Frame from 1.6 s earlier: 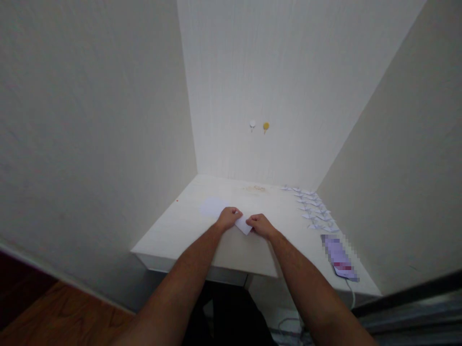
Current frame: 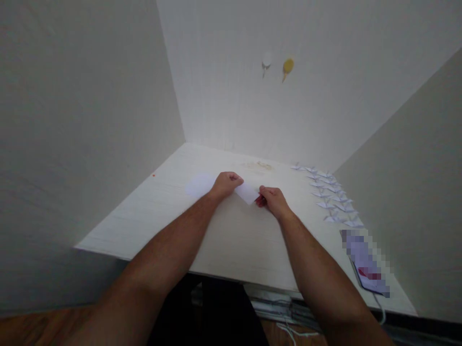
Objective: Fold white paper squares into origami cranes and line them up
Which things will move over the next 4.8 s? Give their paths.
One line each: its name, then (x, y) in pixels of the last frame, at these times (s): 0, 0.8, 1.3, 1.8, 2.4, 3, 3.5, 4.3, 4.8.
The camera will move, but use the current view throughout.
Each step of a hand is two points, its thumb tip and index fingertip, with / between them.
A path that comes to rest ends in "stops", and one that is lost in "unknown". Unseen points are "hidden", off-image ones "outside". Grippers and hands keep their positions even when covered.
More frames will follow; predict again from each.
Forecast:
folded white paper square: (248, 193) (246, 197) (251, 198) (254, 199) (255, 200) (255, 199) (252, 197) (253, 191) (253, 192)
left hand: (242, 180)/(240, 182) (249, 187)/(245, 189) (254, 192)/(251, 190) (255, 194)/(253, 194) (256, 195)/(253, 194) (254, 193)/(253, 194) (252, 188)/(251, 191) (250, 184)/(249, 187) (249, 184)/(248, 187)
right hand: (257, 187)/(256, 197) (255, 203)/(255, 202) (253, 196)/(257, 197) (255, 194)/(258, 195) (255, 194)/(258, 196) (255, 193)/(258, 196) (254, 190)/(257, 194) (255, 187)/(257, 191) (259, 185)/(257, 190)

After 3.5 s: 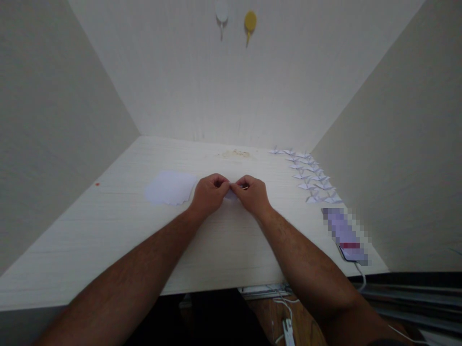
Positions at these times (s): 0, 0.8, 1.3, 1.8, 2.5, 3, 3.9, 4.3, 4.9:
folded white paper square: (230, 193) (230, 186) (231, 187) (229, 186) (228, 182) (225, 197) (225, 192) (227, 192) (231, 194)
left hand: (228, 183)/(228, 187) (225, 179)/(225, 182) (224, 179)/(224, 182) (222, 178)/(222, 180) (220, 177)/(219, 179) (232, 184)/(230, 186) (228, 180)/(231, 184) (227, 181)/(233, 184) (228, 186)/(230, 182)
right hand: (230, 184)/(235, 188) (231, 181)/(235, 185) (235, 178)/(234, 184) (234, 180)/(234, 186) (234, 183)/(235, 191) (229, 192)/(235, 200) (231, 186)/(237, 198) (233, 185)/(237, 196) (233, 183)/(235, 194)

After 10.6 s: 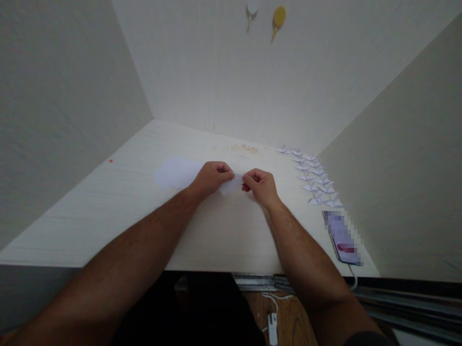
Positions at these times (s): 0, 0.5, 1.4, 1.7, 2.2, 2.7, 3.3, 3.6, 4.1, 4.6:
folded white paper square: (232, 184) (231, 189) (232, 190) (232, 186) (233, 181) (242, 182) (242, 182) (236, 186) stops
left hand: (236, 176)/(231, 177) (238, 180)/(233, 180) (238, 180)/(230, 182) (236, 175)/(230, 179) (237, 176)/(239, 171) (239, 181)/(236, 180) (232, 180)/(232, 183) (231, 178)/(231, 181) (233, 177)/(231, 179) (238, 179)/(234, 181)

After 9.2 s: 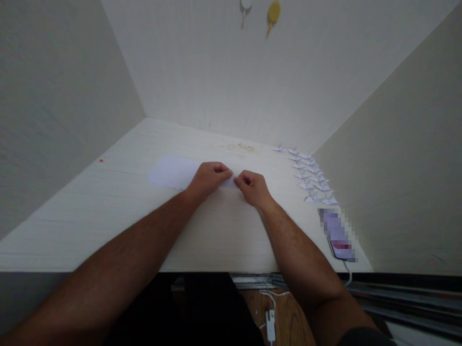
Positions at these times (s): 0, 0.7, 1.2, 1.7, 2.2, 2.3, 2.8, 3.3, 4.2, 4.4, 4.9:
folded white paper square: (230, 181) (232, 176) (235, 175) (236, 175) (237, 174) (237, 173) (235, 175) (236, 174) (239, 173) (240, 173) (236, 172)
left hand: (233, 173)/(231, 176) (232, 174)/(234, 167) (236, 179)/(237, 171) (237, 180)/(238, 171) (235, 177)/(234, 169) (235, 175)/(233, 167) (233, 171)/(236, 167) (232, 171)/(234, 168) (236, 172)/(237, 169) (236, 172)/(238, 168) (235, 170)/(237, 164)
right hand: (235, 179)/(240, 187) (236, 175)/(238, 178) (236, 174)/(239, 175) (237, 174)/(239, 174) (235, 175)/(242, 171) (237, 175)/(245, 172) (238, 177)/(241, 177) (238, 176)/(240, 174) (231, 177)/(234, 180) (233, 173)/(235, 183) (229, 178)/(231, 184)

